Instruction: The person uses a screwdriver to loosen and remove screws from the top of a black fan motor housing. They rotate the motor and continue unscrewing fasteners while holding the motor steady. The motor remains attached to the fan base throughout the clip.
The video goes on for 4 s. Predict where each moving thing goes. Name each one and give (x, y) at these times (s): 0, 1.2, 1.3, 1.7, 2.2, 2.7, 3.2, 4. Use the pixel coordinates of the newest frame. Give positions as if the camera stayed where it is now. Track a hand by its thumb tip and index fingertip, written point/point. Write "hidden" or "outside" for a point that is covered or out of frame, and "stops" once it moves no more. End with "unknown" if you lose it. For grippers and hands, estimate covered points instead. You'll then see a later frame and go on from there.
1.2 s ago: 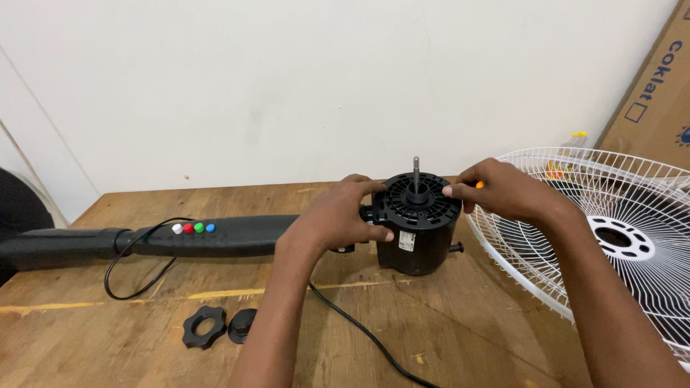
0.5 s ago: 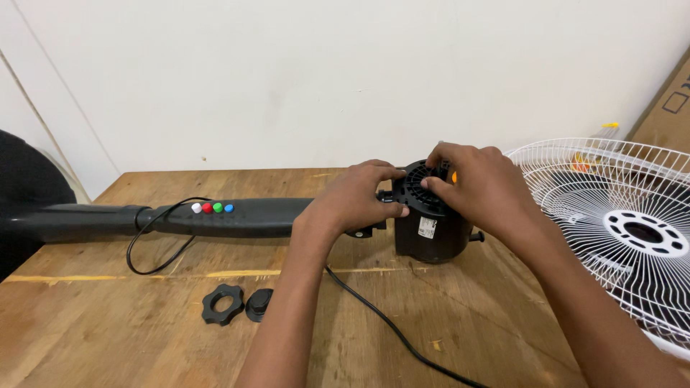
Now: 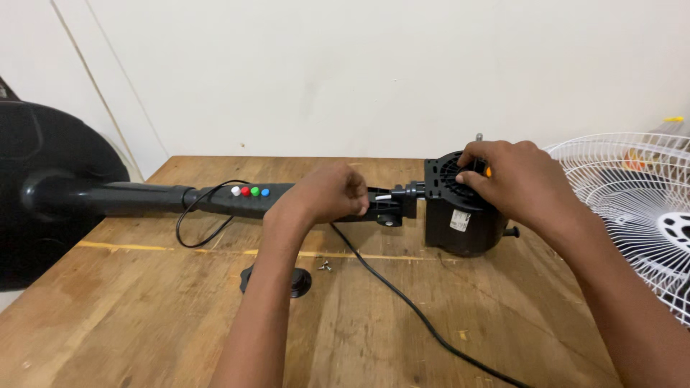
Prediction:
black fan motor housing: (465, 207) (466, 207) (467, 207) (467, 210) (471, 207) (473, 209) (475, 209) (486, 219)
orange and black screwdriver: (487, 171) (494, 169) (495, 171) (505, 174) (542, 147) (530, 169) (577, 208) (570, 208)
small silver screw: hidden hidden hidden (434, 165) (457, 156) hidden hidden hidden
left hand: (356, 209)/(357, 208) (313, 236)/(316, 227) (316, 245)/(317, 229) (426, 174)/(424, 170) (456, 155)/(451, 159) (469, 150)/(467, 153) (474, 165)/(473, 162) (522, 172)/(528, 165)
right hand: (463, 182)/(468, 171) (464, 180)/(472, 167) (465, 180)/(471, 168) (471, 199)/(460, 170) (502, 171)/(493, 162) (496, 167)/(493, 175) (496, 171)/(481, 160) (507, 170)/(491, 175)

